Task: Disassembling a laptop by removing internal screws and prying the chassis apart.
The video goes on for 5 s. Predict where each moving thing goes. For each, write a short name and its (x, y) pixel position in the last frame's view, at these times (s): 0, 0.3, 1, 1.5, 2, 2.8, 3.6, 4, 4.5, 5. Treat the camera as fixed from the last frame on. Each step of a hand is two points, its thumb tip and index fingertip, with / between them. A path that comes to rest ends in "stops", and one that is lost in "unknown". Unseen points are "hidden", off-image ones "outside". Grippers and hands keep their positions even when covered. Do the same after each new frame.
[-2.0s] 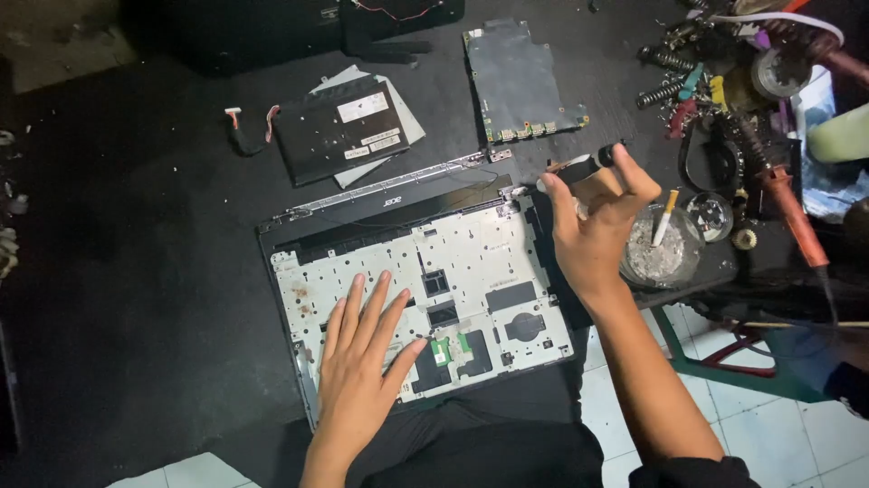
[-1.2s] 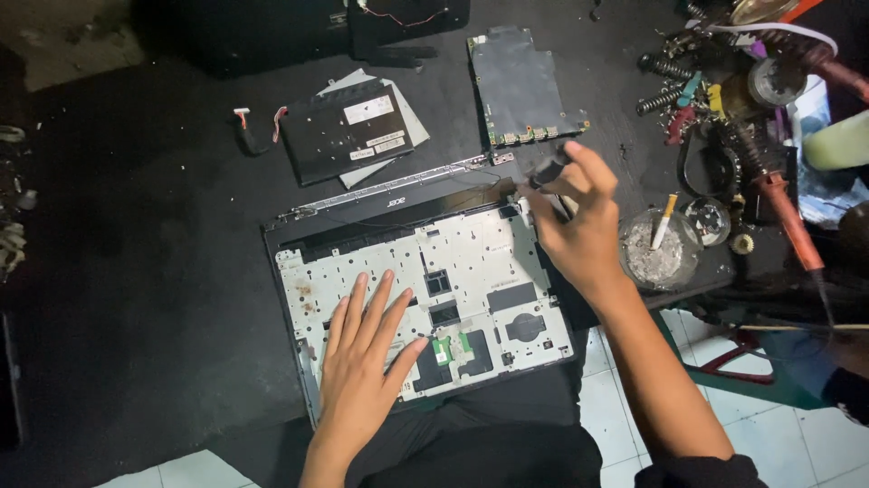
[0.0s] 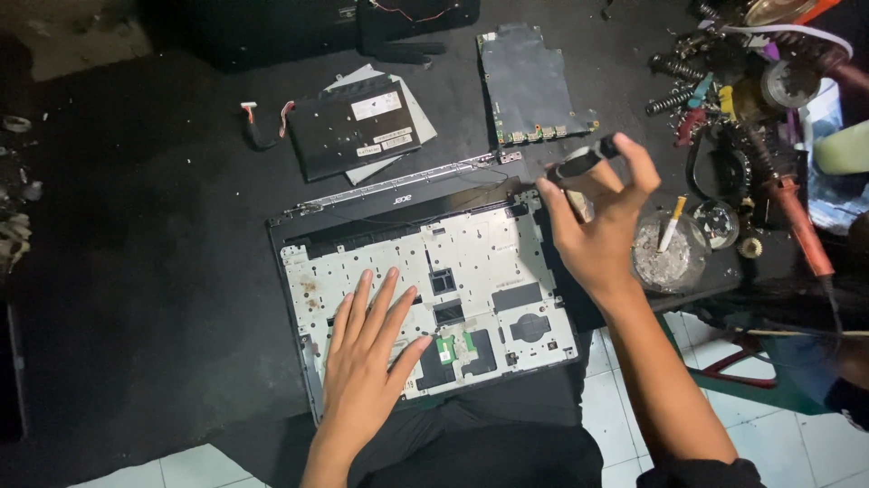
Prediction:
black and white screwdriver: (576, 165) (561, 166) (496, 195) (279, 207) (277, 236) (265, 237) (295, 204) (546, 203) (587, 268) (567, 258)
left hand: (430, 343)/(416, 286) (432, 344)/(415, 286) (427, 336)/(418, 287) (409, 333)/(401, 304) (404, 334)/(395, 300) (402, 337)/(395, 300) (401, 340)/(397, 312) (402, 333)/(408, 294) unknown
right hand: (541, 182)/(612, 144) (533, 186)/(589, 147) (468, 211)/(538, 184) (282, 231)/(274, 166) (282, 258)/(255, 214) (277, 260)/(247, 213) (293, 231)/(307, 167) (525, 219)/(571, 168) (576, 284)/(594, 237) (575, 273)/(592, 247)

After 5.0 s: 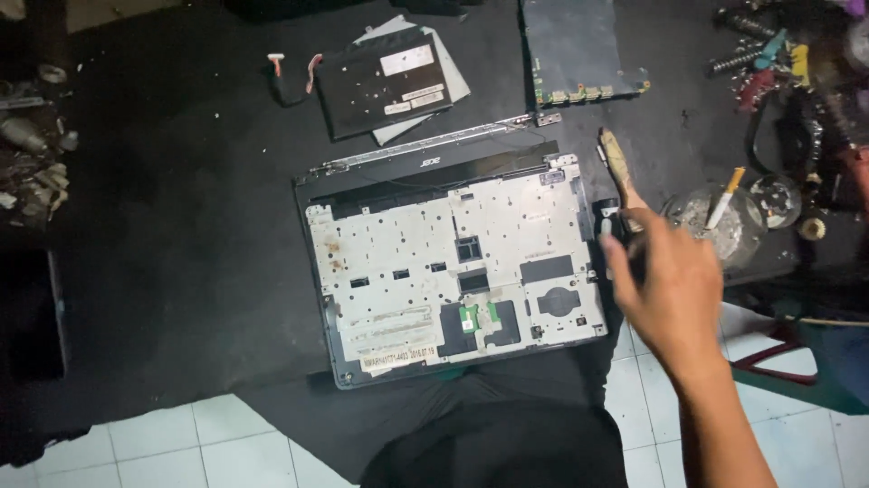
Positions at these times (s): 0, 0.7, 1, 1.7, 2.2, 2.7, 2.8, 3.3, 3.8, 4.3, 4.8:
wooden-handled paintbrush: (629, 192) (670, 168) (625, 225) (573, 202) stops
left hand: outside (403, 290)/(407, 245) (454, 311)/(463, 261) (482, 341)/(469, 254) (484, 343)/(469, 253) (484, 343)/(469, 252) (483, 342)/(470, 253) (483, 342)/(470, 253) (483, 342)/(470, 253) (482, 340)/(470, 259) (483, 340)/(468, 260)
right hand: (608, 242)/(630, 215) (645, 184)/(677, 185) (600, 244)/(609, 238) (484, 311)/(529, 318) (475, 301)/(518, 315) (476, 300)/(519, 312) (479, 302)/(518, 314) (477, 300)/(519, 309) (473, 299)/(512, 311) (473, 298)/(516, 295) (471, 299)/(507, 305)

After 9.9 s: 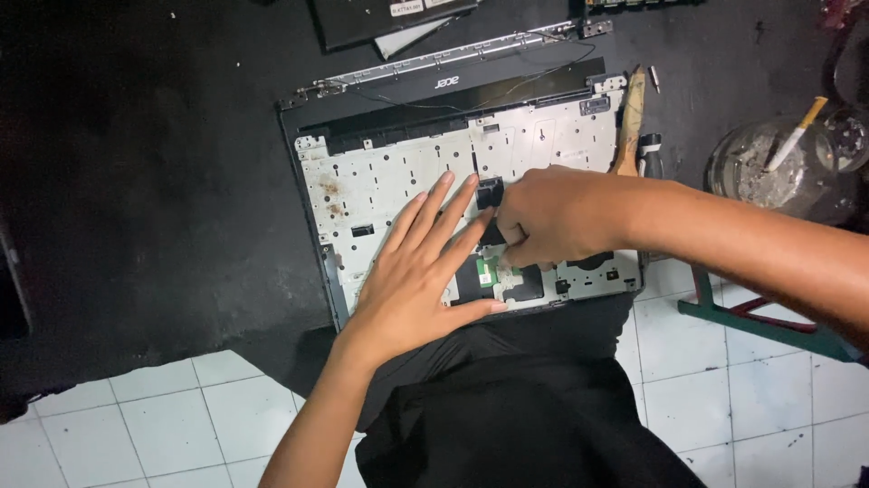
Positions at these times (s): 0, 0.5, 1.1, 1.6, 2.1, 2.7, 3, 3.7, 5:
left hand: (509, 306)/(497, 213) (508, 307)/(497, 212) (508, 305)/(496, 209) (506, 308)/(493, 211) (508, 307)/(493, 210) (506, 306)/(496, 208) (507, 306)/(496, 205) (508, 306)/(495, 207) (487, 271)/(479, 263)
right hand: (503, 261)/(548, 266) (506, 261)/(551, 262) (506, 260)/(552, 261) (506, 258)/(545, 269) (503, 261)/(547, 267) (501, 267)/(543, 271) (501, 266)/(546, 268) (505, 261)/(550, 256) (492, 269)/(530, 257)

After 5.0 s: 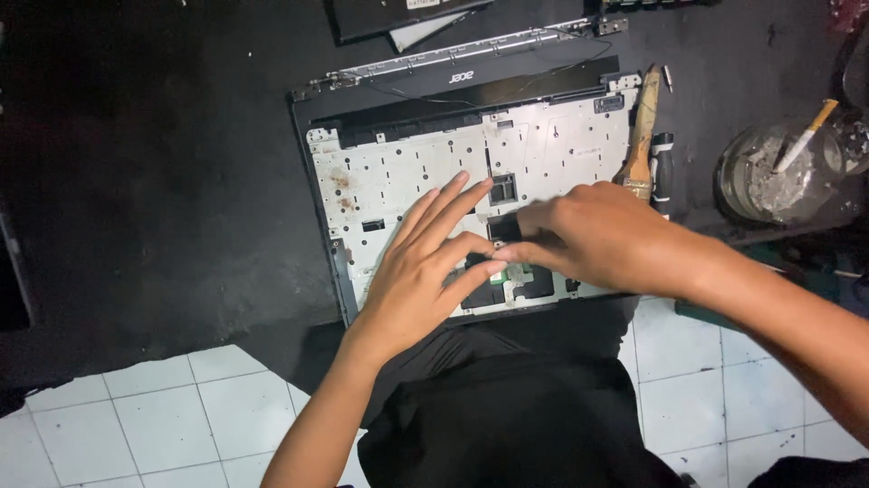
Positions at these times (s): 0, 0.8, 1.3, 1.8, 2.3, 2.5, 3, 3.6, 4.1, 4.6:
left hand: (500, 267)/(491, 259) (499, 260)/(510, 216) (500, 259)/(510, 215) (502, 260)/(512, 201) (500, 259)/(513, 198) (501, 257)/(512, 198) (500, 257)/(511, 199) (500, 257)/(515, 201) (504, 252)/(511, 196) (504, 251)/(511, 194)
right hand: (503, 266)/(540, 254) (505, 310)/(511, 257) (501, 309)/(512, 267) (507, 307)/(517, 272) (511, 342)/(520, 279) (505, 337)/(517, 277) (499, 322)/(516, 265) (524, 319)/(514, 256) (567, 320)/(516, 252) (568, 326)/(518, 256)

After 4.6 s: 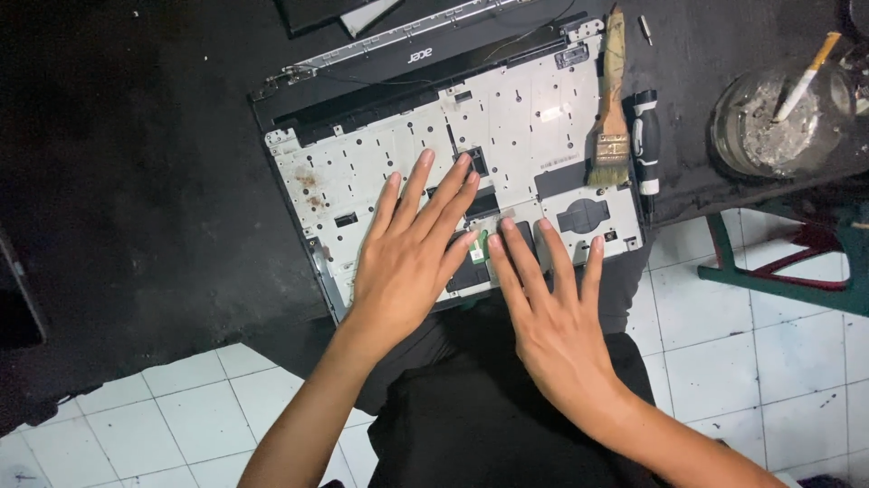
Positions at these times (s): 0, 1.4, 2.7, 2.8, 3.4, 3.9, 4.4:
right hand: (554, 305)/(491, 238) (558, 312)/(493, 250) (554, 314)/(497, 260) (555, 317)/(495, 262) (558, 319)/(491, 272) (569, 323)/(493, 280) (631, 367)/(576, 267)

